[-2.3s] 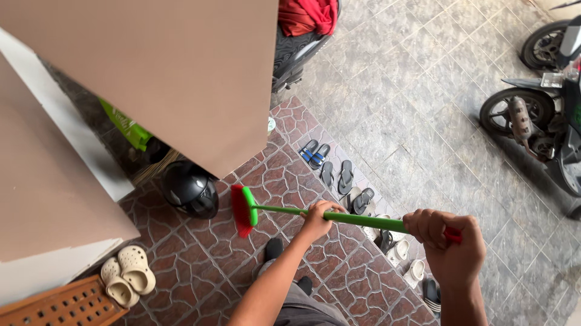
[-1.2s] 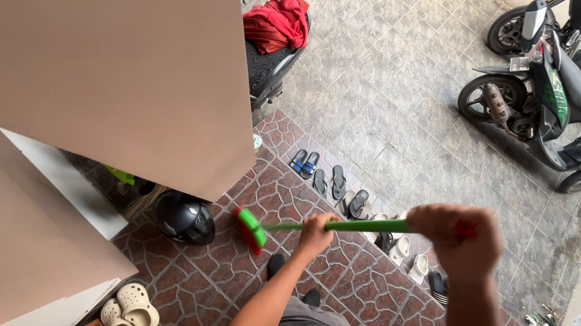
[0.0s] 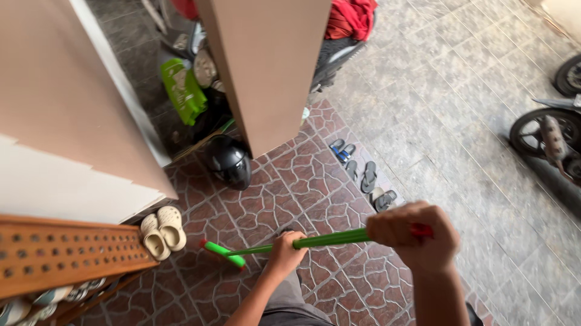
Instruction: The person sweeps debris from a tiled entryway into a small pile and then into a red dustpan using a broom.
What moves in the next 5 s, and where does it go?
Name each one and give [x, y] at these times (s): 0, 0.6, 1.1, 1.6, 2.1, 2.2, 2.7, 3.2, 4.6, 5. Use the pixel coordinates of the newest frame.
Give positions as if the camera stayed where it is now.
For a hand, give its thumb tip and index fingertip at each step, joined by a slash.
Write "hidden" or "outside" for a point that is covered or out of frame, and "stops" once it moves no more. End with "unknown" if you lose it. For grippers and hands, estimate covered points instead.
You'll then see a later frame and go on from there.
green broom with red bristles: [296, 244] [235, 217] [180, 183] [168, 146] [199, 111] [200, 106] [196, 95] [210, 75] [185, 117] [160, 118]
left hand: [310, 238]/[307, 241] [257, 208]/[259, 204] [213, 174]/[215, 178] [212, 147]/[213, 154] [228, 127]/[230, 133] [227, 122]/[228, 125] [219, 105]/[217, 117] [234, 91]/[238, 98] [218, 127]/[218, 139] [197, 123]/[199, 129]
right hand: [421, 207]/[424, 240] [256, 189]/[276, 205] [158, 193]/[180, 201] [152, 103]/[170, 132] [188, 23]/[206, 49] [186, 29]/[205, 52] [191, 56]/[206, 72] outside/[243, 13] [186, 43]/[199, 69] [136, 93]/[152, 121]

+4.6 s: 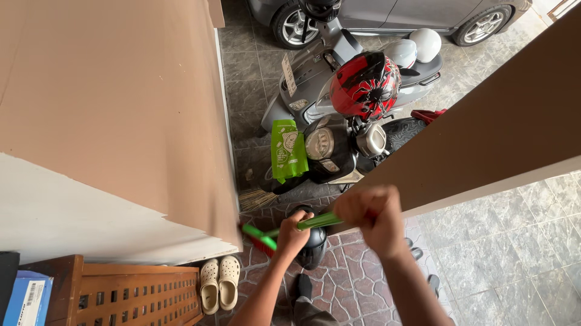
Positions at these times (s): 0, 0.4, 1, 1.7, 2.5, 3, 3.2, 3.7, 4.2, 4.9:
green broom with red bristles: [300, 225] [276, 225] [315, 271] [390, 289] [459, 255] [501, 270] [486, 244] [519, 220] [497, 179] [493, 162]
left hand: [311, 215]/[307, 228] [291, 209]/[289, 213] [334, 260]/[330, 263] [388, 279]/[386, 276] [446, 248]/[438, 242] [481, 267]/[480, 266] [466, 241]/[465, 245] [494, 226]/[495, 226] [475, 185]/[475, 188] [469, 170]/[468, 175]
right hand: [373, 193]/[376, 219] [326, 271]/[312, 280] [480, 285]/[428, 311] [562, 308]/outside outside outside outside outside outside outside

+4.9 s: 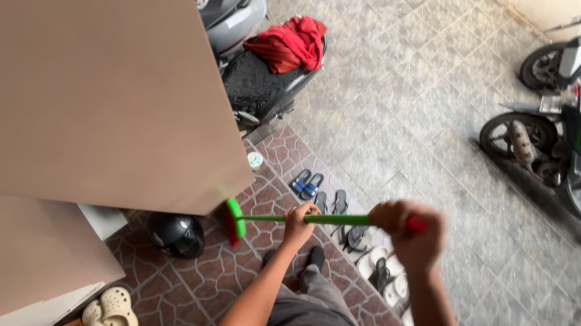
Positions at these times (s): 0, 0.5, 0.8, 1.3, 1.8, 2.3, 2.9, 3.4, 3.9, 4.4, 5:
green broom with red bristles: [307, 218] [339, 215] [318, 237] [312, 238] [362, 235] [340, 241] [371, 241] [316, 257] [340, 238] [348, 274] [246, 287]
left hand: [316, 211]/[318, 215] [352, 212]/[352, 215] [331, 234]/[330, 234] [324, 228]/[325, 233] [373, 232]/[377, 234] [347, 231]/[348, 234] [377, 236]/[378, 236] [324, 245]/[320, 245] [351, 227]/[350, 228] [361, 268]/[359, 268] [257, 275]/[257, 276]
right hand: [427, 207]/[405, 234] [502, 247]/[463, 268] [496, 211]/[441, 231] [436, 238]/[421, 259] outside [496, 243]/[470, 265] outside [450, 238]/[427, 261] [397, 320]/[395, 325] outside [330, 251]/[328, 272]

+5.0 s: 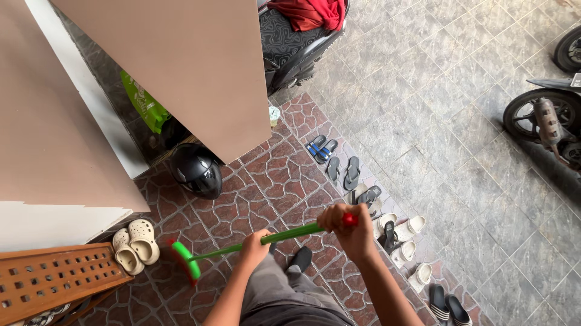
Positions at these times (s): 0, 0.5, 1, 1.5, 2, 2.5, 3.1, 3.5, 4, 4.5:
green broom with red bristles: [263, 240] [304, 208] [314, 194] [296, 262] [220, 275] [173, 253] [183, 261] [209, 272] [218, 276] [233, 214]
left hand: [273, 235]/[272, 236] [316, 201]/[319, 203] [326, 187]/[326, 187] [317, 255]/[317, 253] [252, 257]/[246, 265] [202, 241]/[198, 242] [214, 246]/[213, 248] [242, 255]/[242, 256] [248, 260]/[245, 263] [268, 206]/[270, 206]
right hand: [351, 204]/[347, 225] [398, 211]/[389, 238] [325, 271]/[338, 274] [492, 270]/[450, 311] [334, 289]/[320, 319] [238, 284]/[229, 303] [222, 296]/[220, 325] outside [306, 256]/[286, 273] [278, 268]/[272, 284]

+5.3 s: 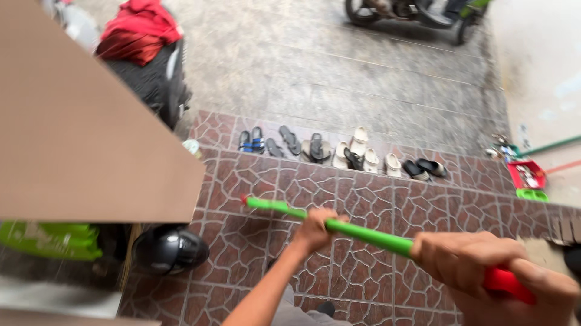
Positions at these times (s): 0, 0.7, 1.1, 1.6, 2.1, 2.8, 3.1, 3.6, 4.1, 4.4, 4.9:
green broom with red bristles: [328, 224] [266, 145] [330, 186] [382, 252] [424, 186] [511, 223] [489, 181] [566, 197] outside outside outside
left hand: [348, 220]/[334, 228] [281, 156]/[273, 155] [333, 220]/[337, 217] [371, 284]/[367, 277] [403, 202]/[398, 196] [484, 254]/[468, 251] [456, 203]/[451, 201] [524, 216]/[511, 210] outside outside outside
right hand: [499, 260]/[489, 290] [249, 205]/[255, 208] [440, 266]/[404, 282] outside [453, 231]/[439, 234] outside [552, 218]/[534, 222] outside outside outside outside

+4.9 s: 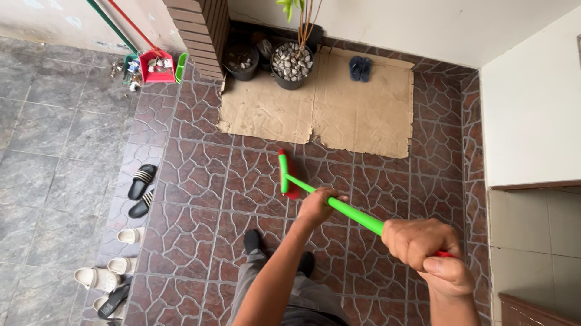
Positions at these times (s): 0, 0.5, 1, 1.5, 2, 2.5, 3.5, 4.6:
green broom with red bristles: [330, 200] [311, 192] [356, 232] [314, 214] [288, 226] [210, 250] [212, 189] [167, 203]
left hand: [346, 200]/[342, 198] [334, 185]/[328, 184] [375, 224]/[372, 223] [328, 207]/[322, 206] [304, 219]/[300, 216] [235, 240]/[232, 234] [249, 172]/[249, 174] [194, 180]/[187, 185]
right hand: [431, 268]/[428, 270] [430, 256]/[434, 268] [466, 251]/[467, 264] [436, 241]/[425, 254] [462, 222]/[446, 252] [260, 167]/[265, 186] [289, 102]/[304, 147] [217, 235]/[223, 234]

